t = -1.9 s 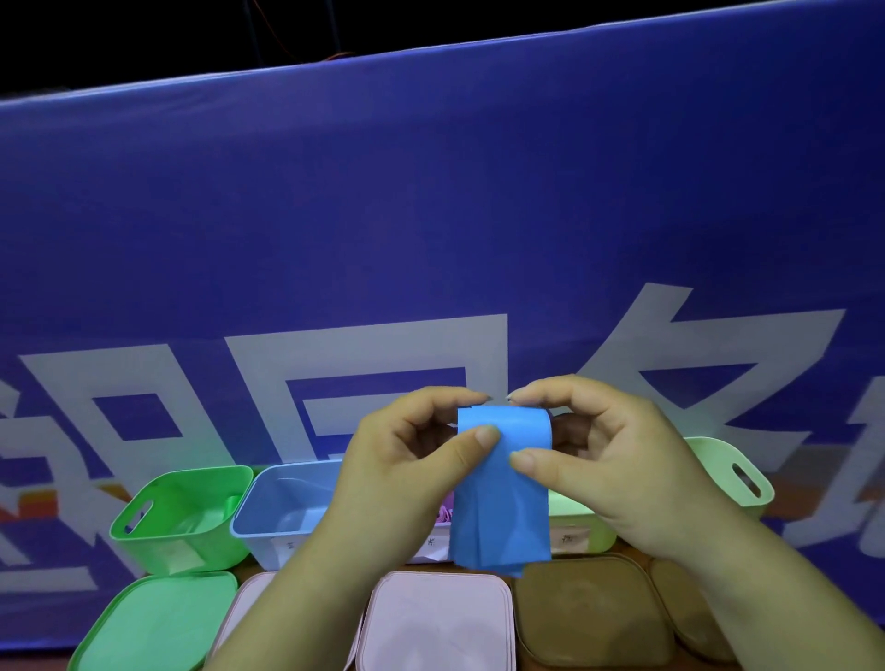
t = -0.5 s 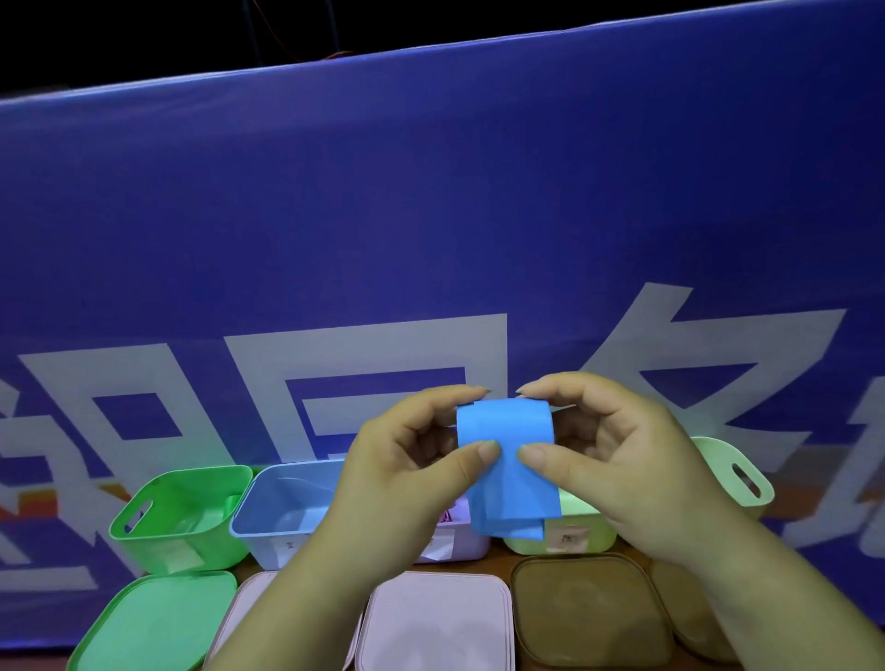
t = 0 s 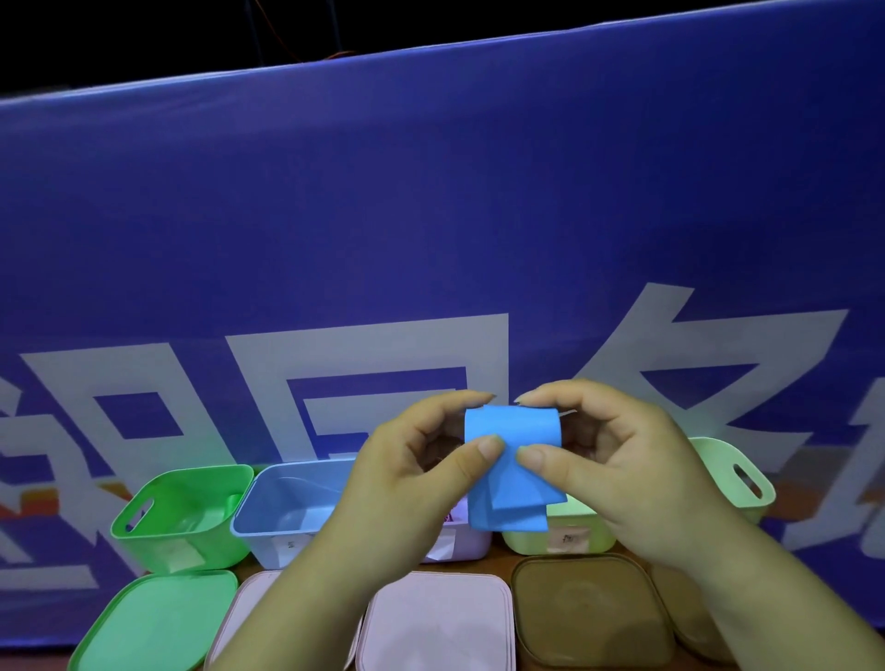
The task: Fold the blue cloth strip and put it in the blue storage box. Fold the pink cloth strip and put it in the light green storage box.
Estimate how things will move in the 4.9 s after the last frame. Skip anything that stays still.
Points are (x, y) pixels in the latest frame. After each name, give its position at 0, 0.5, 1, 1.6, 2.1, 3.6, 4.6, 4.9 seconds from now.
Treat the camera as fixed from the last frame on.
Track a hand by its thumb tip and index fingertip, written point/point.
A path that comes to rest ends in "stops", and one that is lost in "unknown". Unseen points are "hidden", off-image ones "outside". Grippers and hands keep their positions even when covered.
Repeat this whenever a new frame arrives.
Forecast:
blue cloth strip: (512, 465) (517, 460) (507, 460) (515, 473) (501, 505) (242, 502) (328, 511) (327, 512)
left hand: (490, 448)/(493, 402) (501, 466)/(502, 408) (484, 453)/(491, 417) (494, 496)/(505, 436) (480, 525)/(483, 476) (217, 495)/(215, 482) (308, 517)/(318, 505) (207, 605)/(212, 575)
right hand: (532, 461)/(520, 410) (543, 444)/(524, 413) (524, 466)/(518, 418) (538, 446)/(526, 428) (533, 481)/(512, 457) (269, 509)/(265, 493) (325, 530)/(343, 501) (268, 604)/(282, 573)

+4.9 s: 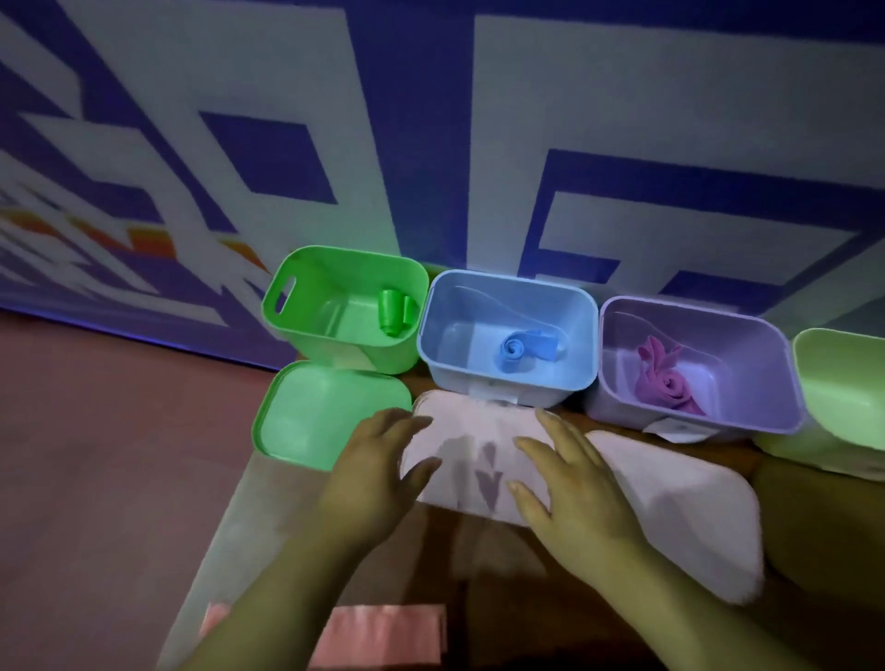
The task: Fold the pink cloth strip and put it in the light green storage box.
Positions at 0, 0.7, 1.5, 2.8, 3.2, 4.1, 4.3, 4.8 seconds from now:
pink cloth strip: (339, 635) (339, 635) (339, 635) (355, 630) (360, 624) (377, 618) (386, 621) (440, 640)
left hand: (434, 465)/(427, 424) (373, 663)/(376, 640) (366, 662)/(373, 640) (385, 592)/(389, 574) (358, 584)/(360, 588) (360, 594)/(365, 591) (373, 600)/(371, 605) outside/(455, 658)
right hand: (514, 485)/(517, 441) (436, 649)/(432, 617) (430, 646)/(427, 631) (416, 605)/(408, 571) (431, 612)/(441, 594) (439, 596)/(443, 587) (434, 583)/(442, 572) outside/(504, 651)

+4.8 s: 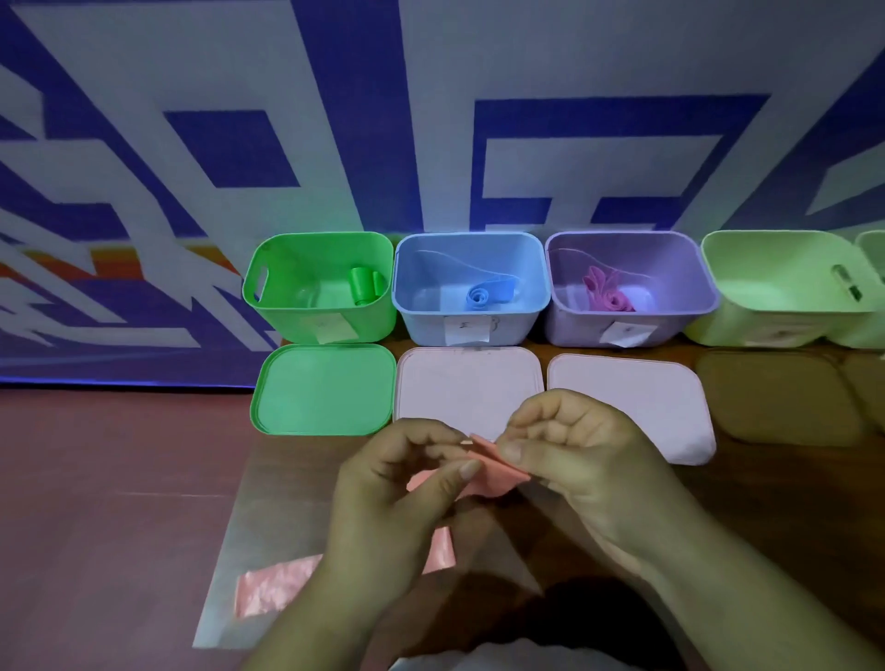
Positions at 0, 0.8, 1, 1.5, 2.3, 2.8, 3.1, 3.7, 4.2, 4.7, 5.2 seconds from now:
pink cloth strip: (456, 498) (643, 596) (617, 604) (409, 600) (354, 556) (338, 535) (372, 509) (527, 513) (734, 535) (757, 543) (674, 468)
left hand: (481, 468)/(467, 450) (622, 559)/(618, 555) (596, 568)/(581, 567) (397, 574)/(372, 518) (314, 533)/(316, 496) (316, 494)/(308, 477) (339, 483)/(331, 460) (533, 485)/(528, 460) (753, 502)/(718, 454) (757, 488)/(745, 434) (677, 425)/(690, 398)
right hand: (500, 454)/(501, 427) (685, 581)/(685, 546) (643, 591)/(636, 554) (422, 574)/(415, 536) (440, 542)/(444, 522) (428, 516)/(424, 494) (431, 459)/(446, 437) (593, 397)/(606, 363) (762, 508)/(763, 436) (779, 499)/(786, 435) (706, 446)/(755, 416)

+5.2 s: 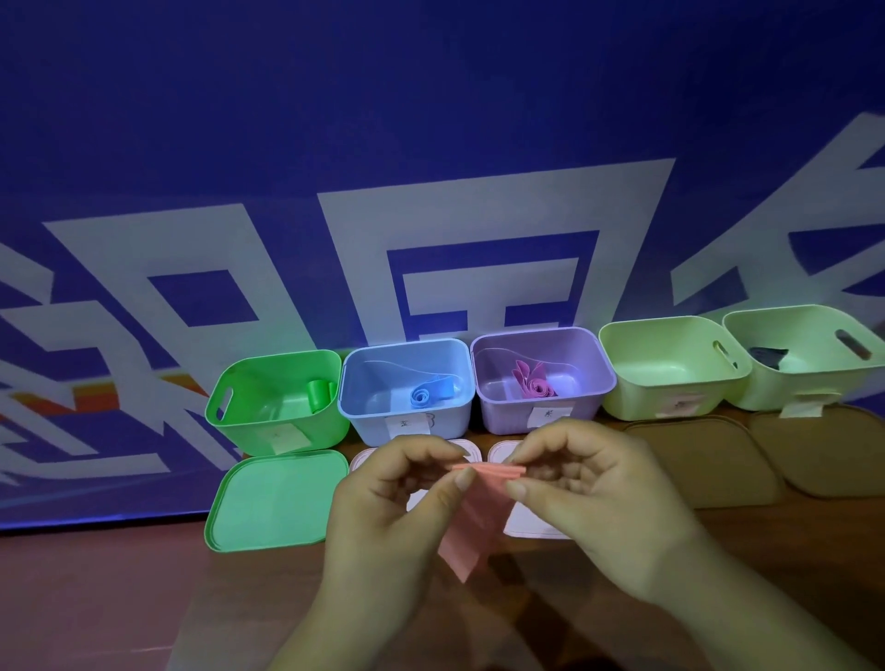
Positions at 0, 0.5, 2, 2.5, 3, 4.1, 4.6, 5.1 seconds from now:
pink cloth strip: (478, 515) (467, 514) (479, 524) (490, 495) (535, 510) (747, 491) (813, 487) (823, 470)
left hand: (472, 480)/(469, 458) (460, 465)/(469, 448) (466, 485)/(457, 468) (467, 460)/(460, 429) (522, 452)/(524, 421) (726, 427)/(726, 412) (770, 432)/(784, 410) (801, 414)/(785, 400)
right hand: (504, 496)/(510, 466) (496, 474)/(497, 451) (482, 491)/(496, 471) (495, 443)/(496, 426) (538, 430)/(544, 417) (746, 427)/(760, 421) (813, 436)/(802, 413) (825, 418)/(800, 403)

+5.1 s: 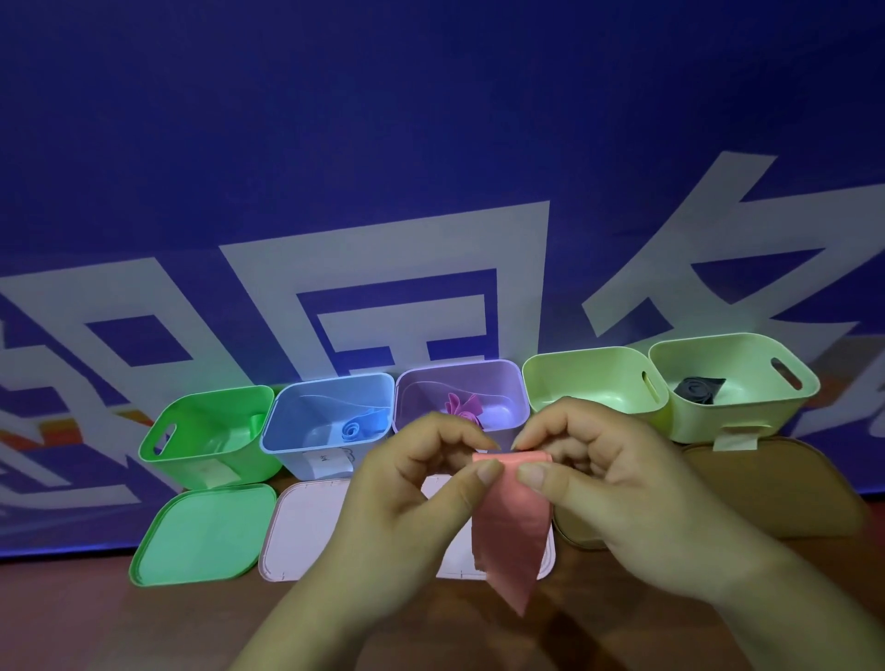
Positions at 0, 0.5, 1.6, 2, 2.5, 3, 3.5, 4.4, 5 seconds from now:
pink cloth strip: (512, 523) (518, 536) (497, 538) (508, 528) (500, 512) (510, 545) (503, 510) (505, 527) (509, 511)
left hand: (495, 467)/(497, 451) (498, 484)/(496, 458) (488, 476)/(486, 451) (489, 482)/(490, 449) (482, 468)/(482, 453) (485, 466)/(489, 450) (490, 475)/(488, 435) (487, 460)/(493, 445) (497, 470)/(495, 438)
right hand: (524, 471)/(514, 454) (521, 465)/(517, 476) (510, 468)/(506, 455) (512, 459)/(508, 463) (503, 486)/(500, 443) (505, 473)/(499, 444) (510, 456)/(503, 444) (510, 474)/(508, 434) (516, 457)/(505, 435)

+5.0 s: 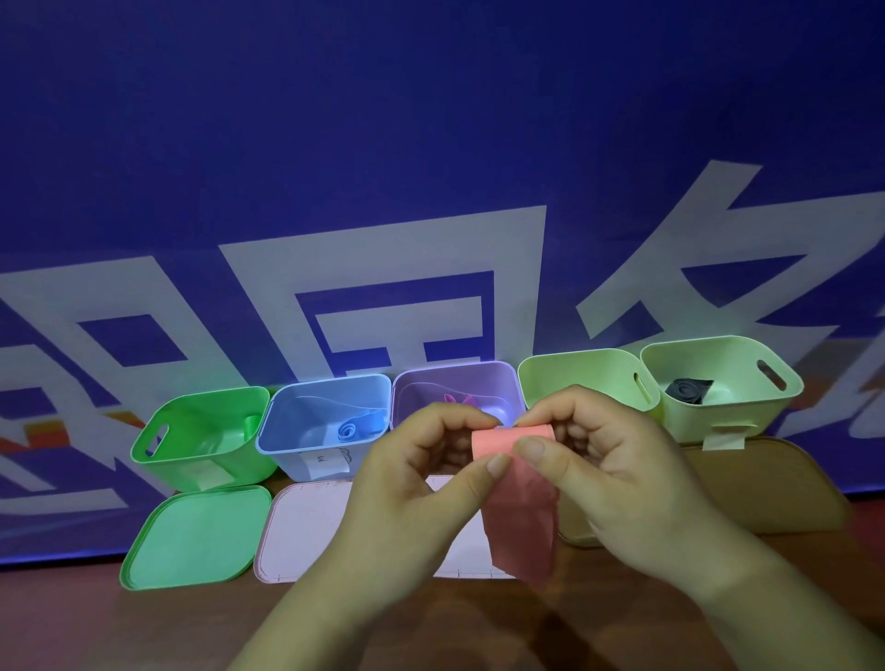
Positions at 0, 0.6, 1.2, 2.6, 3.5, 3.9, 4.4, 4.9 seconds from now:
pink cloth strip: (519, 498) (508, 499) (521, 507) (528, 496) (536, 502) (539, 497) (524, 481) (524, 486)
left hand: (506, 459)/(503, 429) (503, 461)/(499, 424) (498, 457)/(501, 432) (502, 455)/(503, 430) (527, 468)/(521, 427) (516, 467)/(519, 423) (500, 448)/(506, 416) (486, 436)/(516, 433)
right hand: (525, 446)/(513, 427) (522, 431)/(519, 442) (527, 464)/(522, 426) (536, 462)/(523, 423) (539, 429)/(538, 431) (547, 415)/(554, 441) (532, 443)/(522, 398) (529, 450)/(518, 406)

